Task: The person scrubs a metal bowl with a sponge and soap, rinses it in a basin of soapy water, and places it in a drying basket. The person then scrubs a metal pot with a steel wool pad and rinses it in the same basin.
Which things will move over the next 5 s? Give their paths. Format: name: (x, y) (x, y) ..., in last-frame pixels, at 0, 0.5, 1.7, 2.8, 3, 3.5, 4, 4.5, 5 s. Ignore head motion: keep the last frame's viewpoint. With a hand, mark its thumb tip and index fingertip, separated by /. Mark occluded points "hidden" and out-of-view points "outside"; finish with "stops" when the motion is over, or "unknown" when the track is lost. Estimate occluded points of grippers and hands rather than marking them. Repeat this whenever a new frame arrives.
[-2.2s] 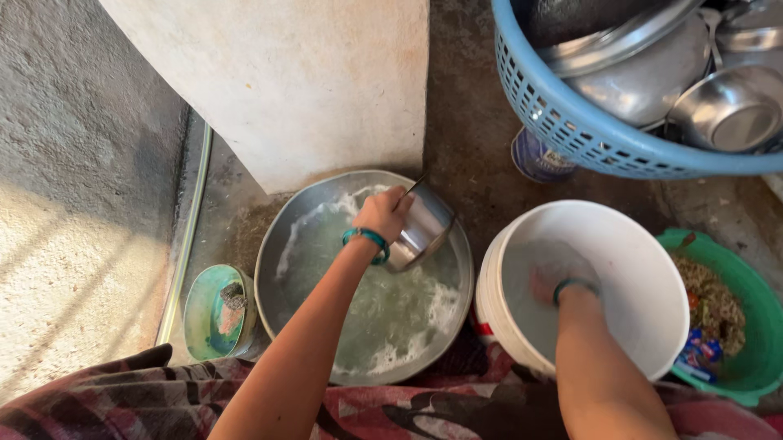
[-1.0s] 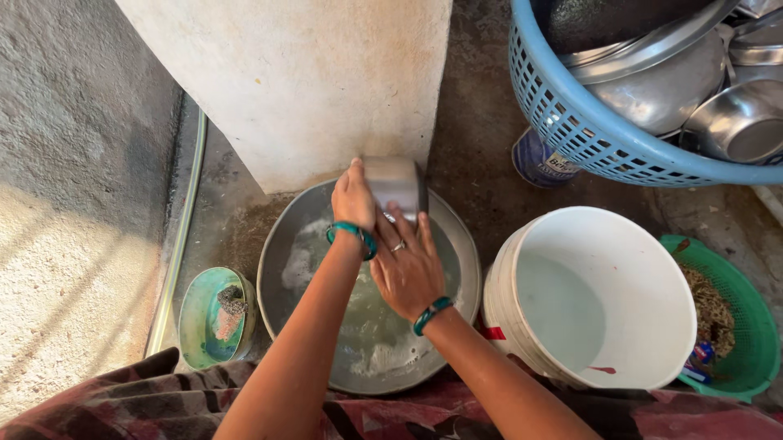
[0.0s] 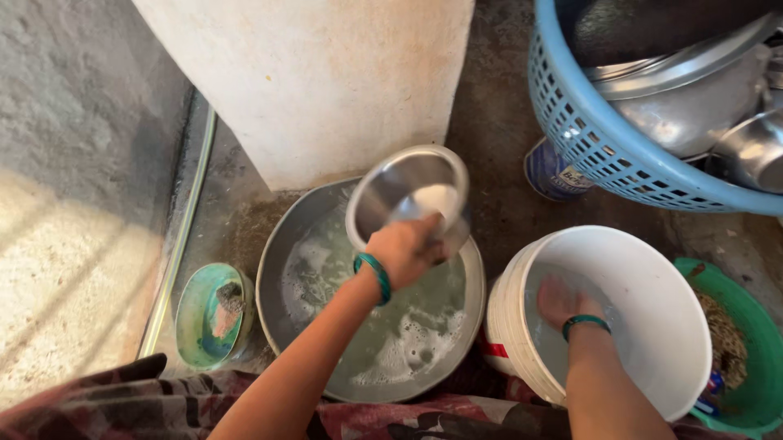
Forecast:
small steel pot: (409, 202) (422, 224) (589, 304) (541, 325) (522, 309) (579, 316) outside outside outside
left hand: (441, 243)/(436, 223) (427, 272)/(435, 267) (577, 259)/(579, 231) (575, 322)/(570, 309) (570, 309)/(562, 297) (577, 294)/(593, 280) (778, 389)/(769, 372) outside (546, 264)/(536, 261)
right hand: (579, 279)/(567, 267) (487, 236)/(466, 235) (628, 250)/(624, 271) (546, 291)/(544, 295) (548, 303)/(550, 310) (612, 406)/(611, 409) outside (631, 389)/(632, 399) (554, 358)/(560, 364)

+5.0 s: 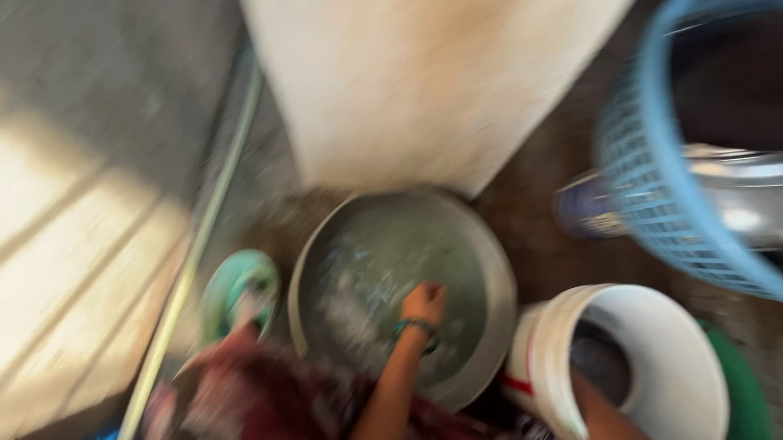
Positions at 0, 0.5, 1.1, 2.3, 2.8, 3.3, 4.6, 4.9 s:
small steel pot: (599, 364) (514, 355) (601, 171) (556, 135) hidden hidden hidden hidden
large aluminium basin: (401, 297) (401, 297) (401, 297) (401, 297) (354, 365) (354, 363) (337, 376) (328, 378)
left hand: (444, 288)/(439, 288) (427, 347)/(423, 329) (429, 360)/(434, 317) (376, 359)/(355, 351) outside outside outside outside
right hand: (483, 349)/(493, 352) (519, 318)/(525, 331) (681, 168)/(636, 180) (559, 149)/(558, 138) (423, 360)/(427, 351) (432, 402)/(438, 396) (415, 392)/(432, 373) (409, 397)/(421, 356)

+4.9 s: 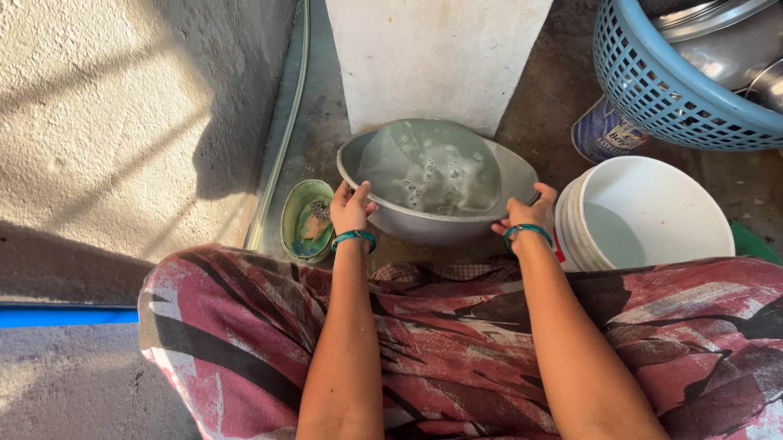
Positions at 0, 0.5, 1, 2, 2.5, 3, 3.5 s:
large aluminium basin: (437, 181) (437, 182) (460, 167) (467, 151) (489, 130) (510, 129) (512, 127)
left hand: (366, 183)/(364, 178) (374, 182)/(353, 164) (420, 177)/(397, 139) (422, 165)/(410, 135) (427, 160)/(415, 132) (430, 161)/(420, 135) (435, 162)/(426, 138)
right hand: (512, 207)/(536, 185) (511, 213)/(516, 201) (479, 190)/(489, 195) (484, 171)/(490, 174) (530, 150)/(530, 155) (568, 149)/(564, 155) (573, 152)/(572, 152)

